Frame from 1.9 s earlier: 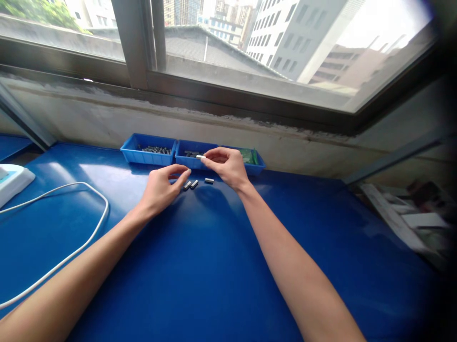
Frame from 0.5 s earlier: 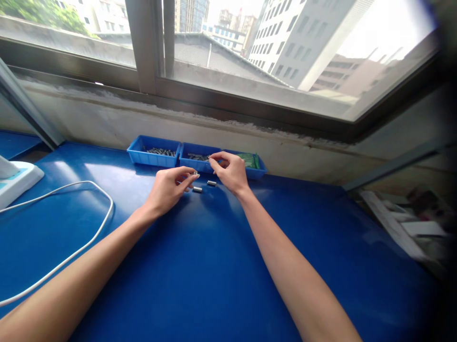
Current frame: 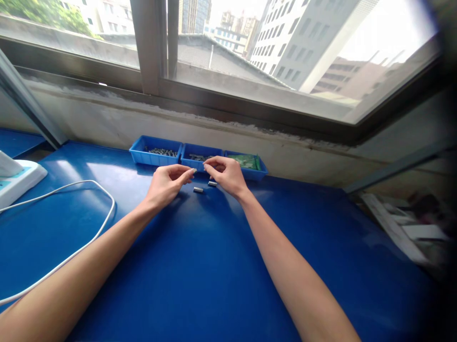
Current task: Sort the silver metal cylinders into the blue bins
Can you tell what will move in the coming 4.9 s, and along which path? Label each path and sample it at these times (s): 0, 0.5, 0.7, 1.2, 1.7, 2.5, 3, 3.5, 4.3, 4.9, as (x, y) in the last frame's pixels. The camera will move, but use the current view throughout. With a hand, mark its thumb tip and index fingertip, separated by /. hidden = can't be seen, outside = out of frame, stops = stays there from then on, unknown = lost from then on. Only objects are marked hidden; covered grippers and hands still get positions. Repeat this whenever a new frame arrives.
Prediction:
silver metal cylinder: (193, 171) (193, 173) (194, 173) (193, 174) (206, 161) hidden hidden hidden hidden hidden
silver metal cylinder: (199, 190) (199, 190) (199, 190) (199, 190) (199, 190) (198, 190) (197, 177) (192, 171) (215, 158) hidden
left hand: (198, 171)/(195, 173) (200, 174)/(193, 171) (199, 175)/(192, 171) (197, 169)/(192, 173) (200, 181)/(200, 177) (198, 192)/(205, 186) (201, 179)/(200, 173) (194, 163)/(192, 171) (207, 184)/(207, 182) (208, 193)/(213, 192)
right hand: (205, 166)/(203, 166) (204, 167)/(201, 168) (203, 170)/(200, 170) (195, 178)/(192, 172) (208, 161)/(208, 158) (212, 164)/(210, 163) (217, 157)/(214, 155) (204, 170)/(201, 171) (213, 156)/(214, 154) (214, 158)/(210, 156)

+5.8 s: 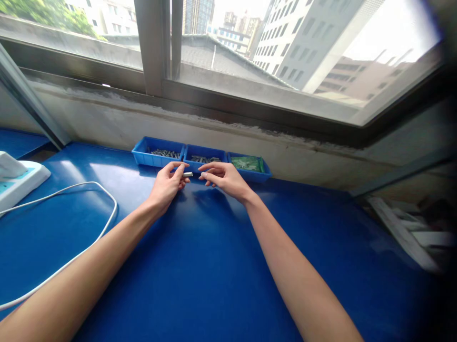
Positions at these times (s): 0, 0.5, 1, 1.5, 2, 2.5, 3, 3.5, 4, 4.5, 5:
silver metal cylinder: (188, 175) (195, 173) (197, 175) (213, 161) hidden hidden hidden hidden hidden hidden hidden
left hand: (190, 163)/(189, 165) (200, 174)/(191, 168) (199, 172)/(193, 173) (188, 162)/(190, 166) (189, 167)/(186, 177) (215, 213)/(221, 209) (190, 166)/(193, 171) (196, 175)/(191, 186) (190, 171)/(189, 179) (186, 176)/(173, 176) (190, 167)/(184, 172)
right hand: (201, 175)/(198, 172) (199, 181)/(195, 171) (197, 180)/(194, 173) (213, 161)/(213, 157) (211, 165)/(223, 181) (219, 168)/(234, 180) (219, 168)/(232, 180) (217, 171)/(233, 180) (219, 168)/(230, 179) (223, 168)/(228, 179) (218, 165)/(218, 164)

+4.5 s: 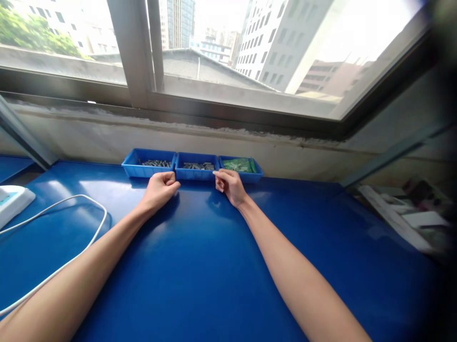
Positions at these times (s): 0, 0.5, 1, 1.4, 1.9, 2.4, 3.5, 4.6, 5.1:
pile of silver cylinders: (198, 166) (198, 166) (197, 170) (196, 171) (197, 174) (196, 172) (196, 172) (194, 183) (196, 188)
left hand: (178, 184)/(166, 185) (182, 175)/(176, 180) (182, 171)/(175, 163) (179, 176)/(174, 161) (179, 181)/(174, 159) (175, 181)/(172, 159) (211, 198)/(209, 198) (212, 199)/(208, 200) (210, 198)/(210, 197)
right hand: (215, 172)/(221, 183) (210, 170)/(210, 169) (210, 174)/(213, 179) (211, 176)/(212, 181) (210, 185)/(224, 167) (206, 187)/(223, 158) (216, 184)/(210, 157) (211, 176)/(209, 171) (210, 186)/(211, 180)

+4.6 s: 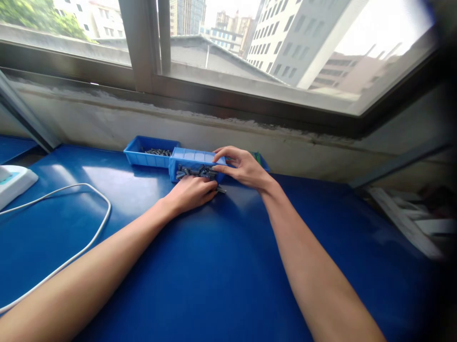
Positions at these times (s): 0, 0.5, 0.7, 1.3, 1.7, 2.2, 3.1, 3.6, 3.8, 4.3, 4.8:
blue plastic bin: (196, 163) (198, 163) (199, 164) (205, 154) stops
pile of silver cylinders: (197, 174) (199, 179) (200, 181) (211, 187) (211, 187) (213, 187) (209, 188) (202, 191) (203, 191) (203, 199) (203, 199)
left hand: (216, 191)/(211, 193) (213, 190)/(213, 189) (214, 191)/(210, 191) (219, 194)/(215, 181) (220, 190)/(218, 171) (214, 181)/(214, 172) (205, 183)/(201, 173) (198, 190)/(200, 174) (198, 191)/(204, 178) (195, 197)/(198, 199) (145, 155)/(153, 161)
right hand: (215, 167)/(214, 162) (214, 178)/(215, 171) (216, 177)/(215, 171) (219, 161)/(219, 153) (214, 145)/(212, 142) (213, 142)/(211, 143) (219, 177)/(221, 181) (207, 180)/(206, 174) (212, 176)/(207, 174) (218, 173)/(210, 174) (171, 161)/(168, 154)

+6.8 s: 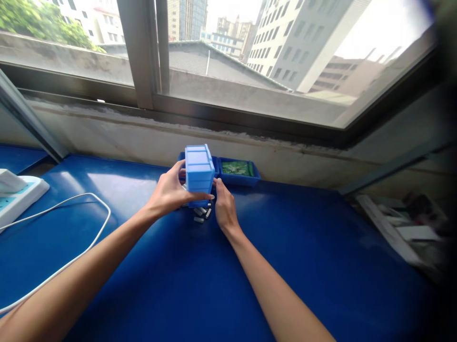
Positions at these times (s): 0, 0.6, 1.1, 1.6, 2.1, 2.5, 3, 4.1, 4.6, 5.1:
blue plastic bin: (199, 173) (199, 173) (154, 164) (152, 160) (155, 162) stops
blue plastic bin: (239, 172) (239, 172) (239, 172) (239, 172) (239, 172) (239, 172) (239, 172) (247, 185) (260, 196) (218, 177)
pile of silver cylinders: (202, 212) (202, 212) (202, 212) (202, 212) (202, 212) (195, 201) (196, 198) (189, 195) (189, 195) hidden
pile of small metal screws: hidden hidden (191, 195) (197, 205) (197, 205) (203, 195) (208, 197) (225, 202) (225, 202) hidden
bunch of green plastic bags: (236, 168) (236, 168) (236, 168) (236, 168) (236, 168) (236, 168) (236, 168) (245, 182) (255, 191) (194, 197)
left hand: (208, 198)/(196, 166) (202, 192)/(188, 156) (160, 166)/(161, 168) (148, 168)/(141, 162) (160, 173)/(156, 163) (181, 187)/(186, 178) (184, 184)/(189, 176) (229, 203)/(229, 192) (235, 212)/(226, 179) (213, 208)/(192, 165)
right hand: (220, 180)/(207, 178) (204, 189)/(197, 184) (176, 195)/(174, 176) (163, 165)/(162, 164) (165, 169)/(161, 161) (198, 226)/(191, 197) (197, 206)/(198, 181) (251, 201)/(263, 169) (270, 210)/(277, 161) (215, 199)/(213, 136)

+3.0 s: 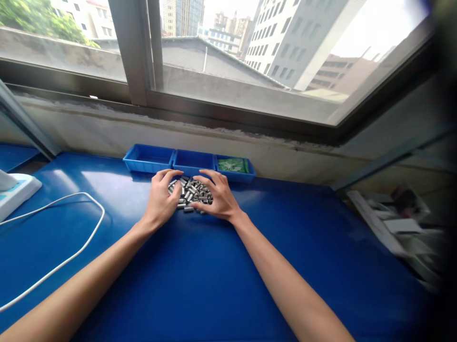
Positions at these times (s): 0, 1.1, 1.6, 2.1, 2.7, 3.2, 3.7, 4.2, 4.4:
blue plastic bin: (235, 169) (241, 181) (253, 191) (209, 172) (246, 175) (250, 171) (246, 169) stops
pile of small metal screws: (202, 193) (219, 197) (219, 197) hidden hidden hidden hidden hidden hidden
bunch of green plastic bags: (233, 165) (240, 178) (248, 186) (188, 193) (174, 195) stops
left hand: (179, 181)/(184, 173) (223, 198)/(224, 188) (229, 208)/(220, 175) (207, 204)/(186, 161) (214, 208)/(215, 191) (225, 209)/(223, 194) (226, 208)/(222, 194) (212, 204)/(210, 185) (211, 204)/(209, 185)
right hand: (192, 202)/(193, 178) (245, 197)/(257, 166) (262, 205)/(270, 157) (207, 194)/(206, 132) (247, 181)/(267, 144) (258, 178)/(266, 161) (245, 179)/(256, 169) stops

